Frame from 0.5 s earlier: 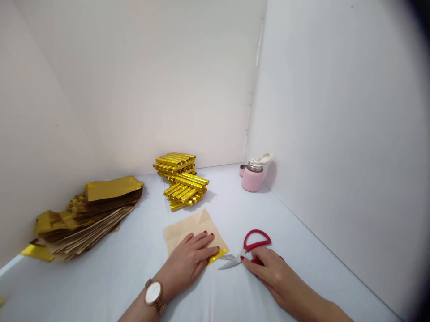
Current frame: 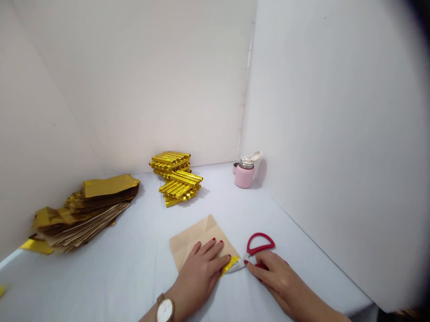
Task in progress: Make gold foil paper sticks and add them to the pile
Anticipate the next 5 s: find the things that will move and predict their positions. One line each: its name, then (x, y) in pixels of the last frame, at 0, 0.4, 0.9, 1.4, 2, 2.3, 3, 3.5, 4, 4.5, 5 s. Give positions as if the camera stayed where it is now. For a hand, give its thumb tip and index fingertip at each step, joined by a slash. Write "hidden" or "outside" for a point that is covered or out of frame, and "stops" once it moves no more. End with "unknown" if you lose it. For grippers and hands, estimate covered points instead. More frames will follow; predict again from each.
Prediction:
left hand: (217, 269)/(235, 260) (219, 267)/(233, 258) (216, 267)/(231, 268) (208, 266)/(227, 262) stops

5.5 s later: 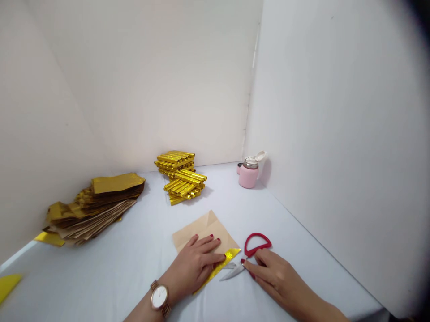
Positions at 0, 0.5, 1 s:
left hand: (213, 262)/(230, 257) (213, 263)/(229, 258) (208, 268)/(224, 265)

